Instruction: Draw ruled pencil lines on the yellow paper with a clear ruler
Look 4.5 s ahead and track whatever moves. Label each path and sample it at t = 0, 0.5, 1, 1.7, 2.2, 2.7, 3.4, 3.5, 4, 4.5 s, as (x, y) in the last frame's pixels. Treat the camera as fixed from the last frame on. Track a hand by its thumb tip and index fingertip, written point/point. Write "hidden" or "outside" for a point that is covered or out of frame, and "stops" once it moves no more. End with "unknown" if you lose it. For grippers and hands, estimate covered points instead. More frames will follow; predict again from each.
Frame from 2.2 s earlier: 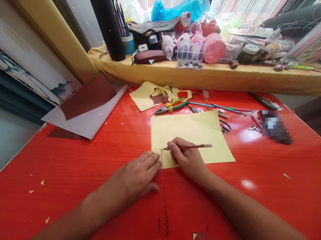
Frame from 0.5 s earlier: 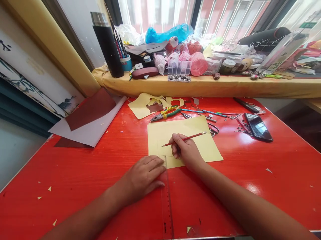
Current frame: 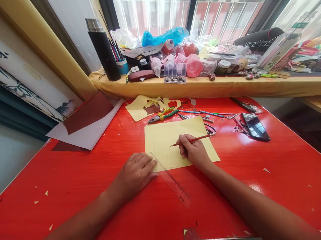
clear plastic ruler: (168, 180) (170, 160) (170, 157) (175, 157) stops
left hand: (157, 171)/(157, 163) (159, 172)/(155, 157) (160, 173)/(158, 160) (164, 182)/(162, 163) (164, 181)/(160, 162) stops

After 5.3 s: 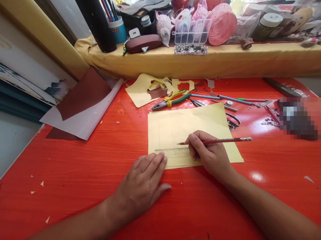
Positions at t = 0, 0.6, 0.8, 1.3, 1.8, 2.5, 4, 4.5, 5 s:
red pencil: (214, 141) (213, 141) (213, 141) (214, 142) (214, 142) (213, 142) (178, 139) stops
right hand: (189, 133)/(189, 148) (188, 133)/(188, 148) (188, 133)/(188, 148) (188, 133)/(188, 148) (188, 133)/(188, 149) (188, 134)/(188, 148) (156, 136)/(160, 150) stops

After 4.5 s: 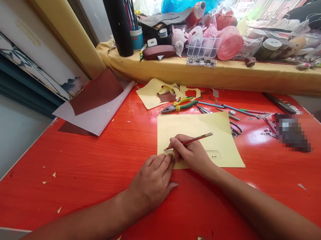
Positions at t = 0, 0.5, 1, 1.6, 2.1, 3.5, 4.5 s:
red pencil: (189, 141) (189, 141) (190, 141) (189, 141) (191, 141) (207, 144) (217, 145)
right hand: (170, 137)/(172, 150) (170, 138)/(172, 150) (171, 137)/(172, 150) (170, 137)/(172, 151) (171, 136)/(173, 149) (187, 141)/(188, 152) (196, 139)/(195, 152)

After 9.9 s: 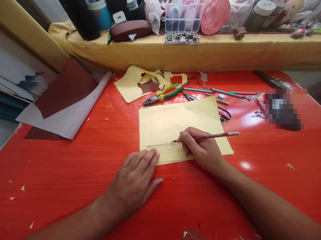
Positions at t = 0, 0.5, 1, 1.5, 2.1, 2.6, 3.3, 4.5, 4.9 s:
red pencil: (205, 137) (204, 138) (203, 137) (203, 138) (203, 137) (205, 137) (204, 136) (216, 137) (214, 137)
clear plastic ruler: (176, 147) (176, 147) (176, 147) (176, 148) (176, 147) (176, 147) (176, 147) (174, 154) (174, 154)
right hand: (180, 130)/(180, 144) (180, 132)/(180, 145) (179, 132)/(180, 146) (179, 132)/(180, 145) (179, 132)/(180, 145) (181, 131)/(181, 144) (180, 131)/(181, 145) (193, 126)/(188, 141) (191, 127)/(186, 142)

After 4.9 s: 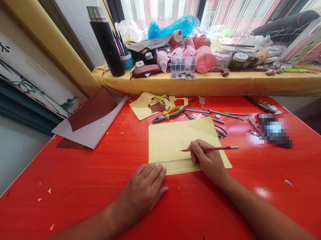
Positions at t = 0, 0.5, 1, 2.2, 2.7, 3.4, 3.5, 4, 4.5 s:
red pencil: (210, 149) (212, 150) (209, 150) (204, 154) stops
clear plastic ruler: (178, 164) (177, 161) (176, 176) (172, 183) (172, 185) (172, 190) (172, 191) stops
left hand: (166, 183)/(166, 169) (163, 177)/(164, 162) (165, 178)/(168, 162) (168, 185)/(173, 167) (167, 186)/(174, 169) stops
right hand: (191, 141)/(188, 154) (192, 141)/(189, 154) (190, 142)/(187, 155) (184, 149)/(182, 159) stops

